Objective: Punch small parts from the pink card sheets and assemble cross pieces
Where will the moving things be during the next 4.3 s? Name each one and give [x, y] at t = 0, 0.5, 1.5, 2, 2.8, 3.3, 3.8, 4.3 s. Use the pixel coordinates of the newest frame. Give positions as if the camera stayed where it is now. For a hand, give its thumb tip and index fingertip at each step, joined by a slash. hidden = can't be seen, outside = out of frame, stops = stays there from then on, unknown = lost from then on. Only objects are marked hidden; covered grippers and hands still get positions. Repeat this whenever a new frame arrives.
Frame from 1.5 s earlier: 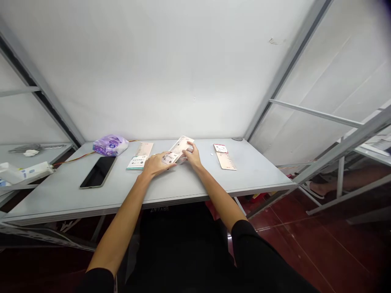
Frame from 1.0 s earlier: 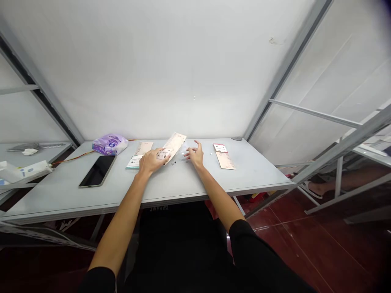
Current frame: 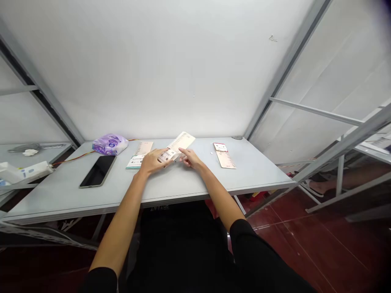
pink card packet with brown header: [177, 146] [220, 146] [223, 156] stops
pink card packet with teal header: [140, 155] [140, 155] [171, 151] [176, 150] [157, 146] [177, 149] [219, 151] [217, 153]
thin clear tube with dark tip: hidden hidden hidden hidden [184, 149] [180, 151] [175, 153] [175, 153]
left hand: [170, 159]/[167, 150] [157, 151]/[154, 149] [168, 156]/[169, 149] [175, 160]/[175, 153] [161, 153]/[159, 151] [172, 159]/[172, 155] [171, 159]/[171, 154] [173, 167]/[165, 155]
right hand: [178, 149]/[179, 155] [213, 144]/[211, 143] [177, 151]/[182, 143] [178, 153]/[184, 144] [190, 149]/[186, 147] [178, 150]/[178, 155] [211, 143]/[205, 141] [176, 163]/[184, 150]

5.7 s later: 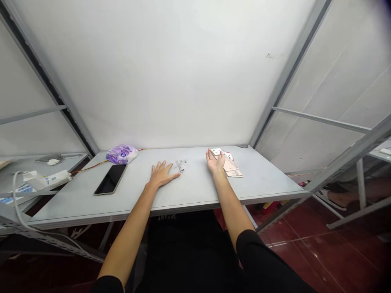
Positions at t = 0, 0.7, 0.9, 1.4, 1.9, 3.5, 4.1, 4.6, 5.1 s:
pink card packet with teal header: [224, 161] [226, 160] [224, 159] [185, 161] [175, 156] [178, 155] [171, 150] [154, 158] [151, 161]
right hand: [220, 151]/[220, 151] [226, 152]/[224, 150] [221, 151]/[221, 148] [183, 163]/[183, 162] [182, 166]/[186, 162] [199, 151]/[198, 148] [221, 153]/[225, 153] stops

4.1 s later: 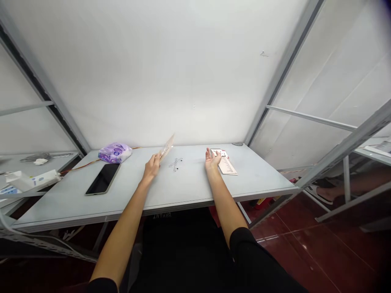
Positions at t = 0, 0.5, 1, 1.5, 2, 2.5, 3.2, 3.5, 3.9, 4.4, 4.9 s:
pink card packet with brown header: [224, 163] [224, 163] [225, 163] [189, 154] [174, 159] [169, 153] stops
pink card packet with teal header: [166, 148] [148, 157] [145, 160] stops
left hand: [159, 155]/[161, 156] [154, 164]/[149, 160] [158, 165]/[154, 160] [168, 162]/[167, 155] [168, 162]/[168, 156] [161, 157]/[162, 155] stops
right hand: [216, 151]/[220, 151] [215, 153]/[220, 152] [215, 153]/[222, 152] [186, 156]/[185, 154] [183, 158]/[181, 157] [180, 166]/[179, 166] [181, 165]/[179, 166] [181, 169]/[180, 168] [180, 167]/[180, 165] [181, 162]/[179, 163] [185, 154]/[185, 158]

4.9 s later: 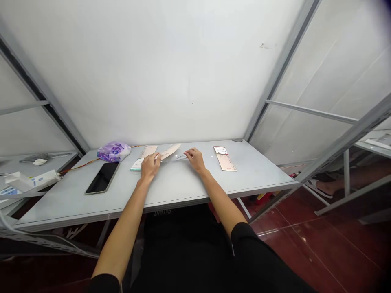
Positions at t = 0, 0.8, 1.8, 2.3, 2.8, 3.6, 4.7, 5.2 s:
pink card packet with red header: [224, 160] [224, 160] [224, 160] [226, 160] [182, 155] [165, 153] [163, 153] [173, 155]
pink card packet with brown header: [168, 151] [166, 151] [152, 149] [145, 154] [141, 158] stops
left hand: [159, 155]/[161, 154] [158, 155]/[160, 154] [152, 154]/[148, 150] [153, 157]/[154, 153] [167, 160]/[166, 153] [163, 158]/[164, 155] [163, 158]/[163, 155] [166, 159]/[169, 157]
right hand: [184, 152]/[184, 155] [187, 150]/[186, 152] [210, 147]/[215, 144] [216, 148]/[218, 146] [181, 156]/[182, 154] [183, 165]/[183, 164] [181, 163]/[181, 160] [178, 159]/[177, 157]

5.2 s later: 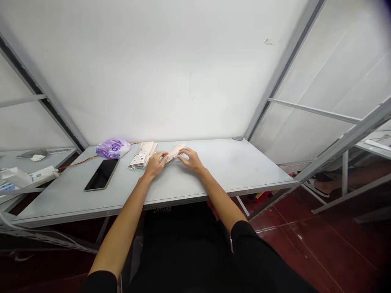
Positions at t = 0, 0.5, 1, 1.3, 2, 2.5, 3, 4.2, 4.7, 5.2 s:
pink card packet with red header: [173, 153] [174, 156] [146, 151] [140, 156] [140, 156] [142, 152] [147, 148] [175, 153] [159, 143] [179, 153]
left hand: [167, 157]/[169, 155] [168, 158]/[171, 156] [148, 157]/[147, 155] [165, 159]/[166, 153] [180, 173]/[176, 160] [151, 155]/[146, 151] [150, 153]/[145, 150] [172, 161]/[171, 153] [163, 153]/[156, 145] [171, 160]/[170, 153]
right hand: [178, 157]/[177, 155] [181, 153]/[179, 152] [181, 160]/[182, 155] [176, 164]/[180, 155] [175, 165]/[180, 154] [175, 165]/[180, 155] [179, 159]/[180, 156] [182, 154]/[184, 150] [184, 155]/[183, 155] [180, 152]/[182, 157]

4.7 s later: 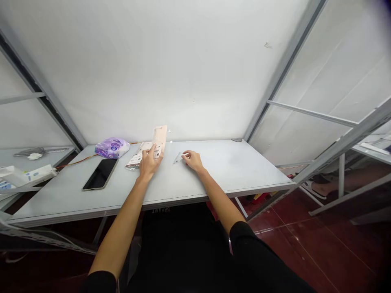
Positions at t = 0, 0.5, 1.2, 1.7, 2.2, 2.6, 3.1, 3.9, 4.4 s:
pink card packet with red header: [159, 142] [179, 153] [222, 155] [222, 155] [219, 157] [224, 159] stops
pink card packet with brown header: [137, 155] [137, 155] [137, 155] [145, 153] [145, 148] [161, 149] [177, 153] [161, 148] [202, 143]
left hand: [162, 153]/[155, 145] [170, 160]/[169, 152] [151, 156]/[139, 154] [150, 159]/[140, 155] [149, 153]/[141, 149] [160, 154]/[158, 149] [175, 164]/[173, 154] [162, 155]/[160, 149] [154, 159]/[147, 154]
right hand: [184, 155]/[183, 155] [180, 152]/[182, 157] [198, 147]/[198, 148] [198, 151]/[201, 151] [198, 153]/[201, 152] [190, 150]/[189, 150] [182, 154]/[183, 154] [181, 153]/[181, 157] [202, 144]/[200, 147]

